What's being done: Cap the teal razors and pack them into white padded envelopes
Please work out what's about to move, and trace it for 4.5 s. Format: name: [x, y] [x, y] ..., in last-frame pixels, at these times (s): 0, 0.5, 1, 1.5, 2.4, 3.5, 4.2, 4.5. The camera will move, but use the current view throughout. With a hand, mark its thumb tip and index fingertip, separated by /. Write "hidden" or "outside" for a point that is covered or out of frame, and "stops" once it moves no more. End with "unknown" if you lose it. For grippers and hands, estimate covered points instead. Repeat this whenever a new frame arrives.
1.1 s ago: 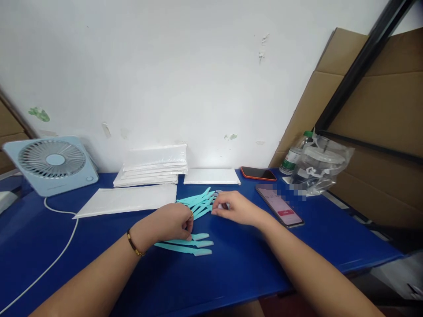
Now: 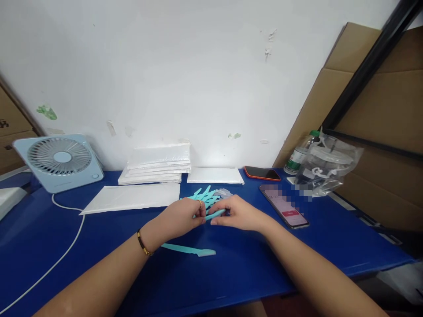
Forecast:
teal razor: [188, 250] [188, 250] [206, 210] [198, 196] hidden hidden hidden hidden
left hand: [202, 221]/[202, 223] [200, 234]/[200, 222] [205, 212]/[202, 214] [199, 197]/[196, 195] [206, 212]/[201, 191] [205, 209]/[203, 208] [202, 204]/[197, 206] [200, 199]/[196, 202]
right hand: [214, 220]/[211, 216] [225, 189]/[221, 187] [218, 210]/[213, 203] [228, 185]/[225, 185] [241, 175]/[241, 174] [236, 189]/[234, 190] [230, 191]/[226, 189] [229, 190]/[226, 188]

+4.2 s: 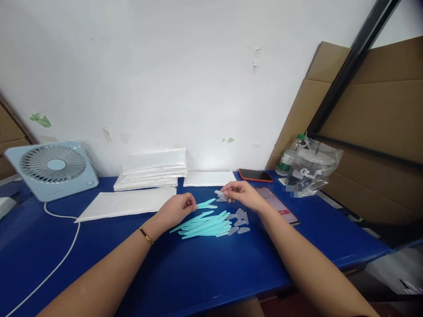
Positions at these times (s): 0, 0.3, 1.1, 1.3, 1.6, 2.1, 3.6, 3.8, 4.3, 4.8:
left hand: [199, 207]/[194, 209] [197, 202]/[193, 205] [196, 206]/[193, 203] [197, 219]/[194, 219] [193, 208]/[191, 214] [194, 203]/[192, 209] [201, 209]/[197, 212] [198, 205]/[194, 208] [196, 205]/[195, 200] [198, 208]/[196, 213]
right hand: [225, 193]/[222, 192] [225, 192]/[222, 191] [224, 197]/[223, 197] [226, 200]/[224, 201] [225, 200]/[223, 201] [221, 200]/[219, 197] [229, 189]/[227, 190] [228, 192]/[225, 192] [221, 192]/[216, 190] [225, 190]/[224, 189]

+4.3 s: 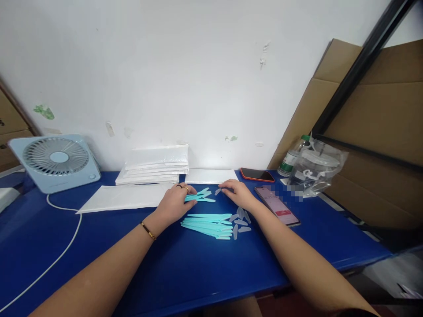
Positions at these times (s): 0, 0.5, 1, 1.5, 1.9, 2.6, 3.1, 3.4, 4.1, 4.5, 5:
clear razor cap: hidden hidden hidden hidden [253, 214] [253, 213] [253, 213] [233, 197] [224, 191] [221, 195] hidden
left hand: [197, 202]/[197, 197] [200, 205]/[197, 210] [197, 200]/[195, 203] [201, 211]/[199, 208] [200, 201]/[197, 204] [200, 199]/[197, 202] [206, 217]/[205, 216] [201, 207]/[199, 211] [198, 201]/[194, 204] [199, 202]/[195, 205] [204, 219]/[204, 217]
right hand: [222, 190]/[218, 188] [227, 188]/[226, 188] [224, 196]/[220, 192] [244, 216]/[242, 212] [231, 186]/[233, 183] [221, 190]/[224, 189] [256, 217]/[257, 214] [233, 201]/[231, 195] [233, 194]/[232, 193] [227, 198]/[225, 198] [243, 223]/[239, 219]

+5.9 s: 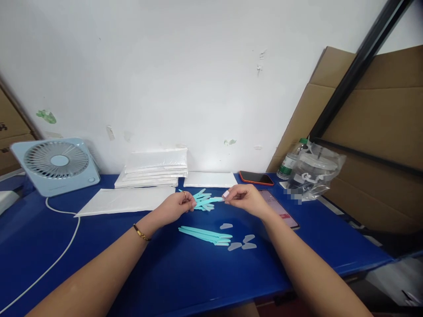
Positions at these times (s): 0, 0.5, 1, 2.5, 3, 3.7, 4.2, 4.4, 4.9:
teal razor: hidden [210, 230] [210, 230] [210, 230] [210, 230] [210, 230] [211, 227] [209, 226] [208, 213]
clear razor cap: [235, 246] [235, 246] [235, 246] [235, 246] [235, 246] [235, 246] [235, 246] [229, 243] [224, 213]
clear razor cap: [249, 238] [249, 238] [249, 238] [249, 238] [236, 228] [216, 210] hidden hidden hidden
clear razor cap: [226, 225] [226, 225] [223, 211] [216, 203] hidden hidden hidden hidden hidden
left hand: [197, 203]/[194, 208] [199, 206]/[198, 196] [207, 231]/[203, 230] [197, 201]/[195, 204] [204, 226]/[201, 226] [203, 213]/[200, 214] [203, 227]/[203, 226] [200, 224]/[198, 226] [197, 211]/[194, 215]
right hand: [227, 203]/[228, 202] [223, 215]/[222, 210] [230, 214]/[228, 214] [224, 206]/[220, 203] [241, 232]/[239, 228] [219, 213]/[219, 212] [240, 244]/[236, 235] [236, 244]/[232, 241] [230, 215]/[229, 216]

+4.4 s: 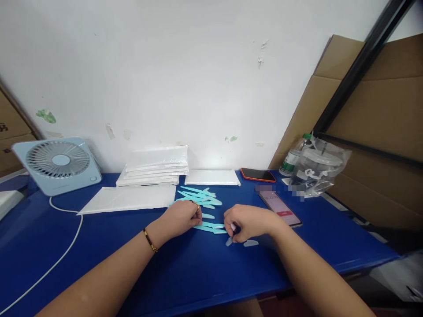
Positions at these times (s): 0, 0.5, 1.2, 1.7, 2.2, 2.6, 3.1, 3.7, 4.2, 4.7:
bunch of teal razors: hidden hidden hidden [199, 201] [199, 201] [202, 205] [205, 210] [209, 208] [216, 202] [215, 202]
teal razor: [208, 225] [207, 211] [201, 203] hidden hidden hidden hidden hidden hidden hidden
teal razor: [208, 230] [208, 230] [208, 230] [208, 221] [206, 213] hidden hidden hidden hidden hidden
clear razor cap: [251, 243] [251, 243] [251, 243] [234, 230] [224, 211] hidden hidden hidden hidden hidden
clear razor cap: [230, 240] [225, 211] hidden hidden hidden hidden hidden hidden hidden hidden
left hand: [201, 221]/[199, 223] [198, 209]/[195, 213] [200, 206]/[200, 204] [200, 220]/[198, 222] [197, 209]/[197, 214] [201, 222]/[199, 191] [201, 217]/[201, 211] [204, 214]/[205, 208] [224, 223]/[225, 206] [223, 218]/[217, 219]
right hand: [238, 241]/[233, 239] [231, 212]/[230, 213] [226, 211]/[225, 206] [242, 234]/[237, 232] [226, 214]/[225, 215] [211, 225]/[207, 198] [213, 218]/[207, 209] [220, 188]/[208, 180] [203, 208]/[203, 202] [208, 207]/[212, 174]

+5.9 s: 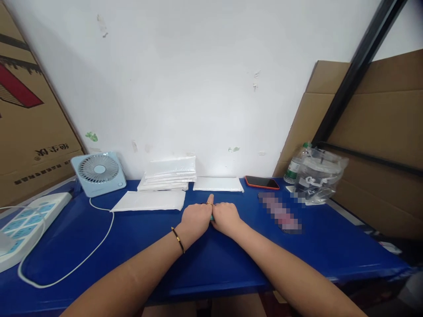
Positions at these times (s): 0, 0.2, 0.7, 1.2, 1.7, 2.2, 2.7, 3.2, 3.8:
white padded envelope: [150, 201] [150, 201] [169, 207] [186, 229] [194, 226] [194, 204] [194, 208] [204, 211] [180, 177]
bunch of teal razors: [212, 217] [207, 214] [229, 201] [232, 213] [226, 220] [212, 187] hidden hidden hidden
left hand: [204, 213]/[212, 197] [186, 219]/[203, 195] [182, 197]/[188, 185] [191, 246]/[198, 205] [203, 234]/[211, 205] [212, 205]/[209, 200] [211, 203]/[208, 179] [206, 203]/[208, 196] [158, 176]/[152, 170]
right hand: [213, 217]/[213, 212] [217, 214]/[216, 211] [228, 206]/[229, 206] [244, 215]/[242, 214] [232, 213]/[227, 210] [210, 203]/[196, 188] [209, 198]/[200, 187] [207, 189]/[209, 169] [207, 165]/[208, 166]

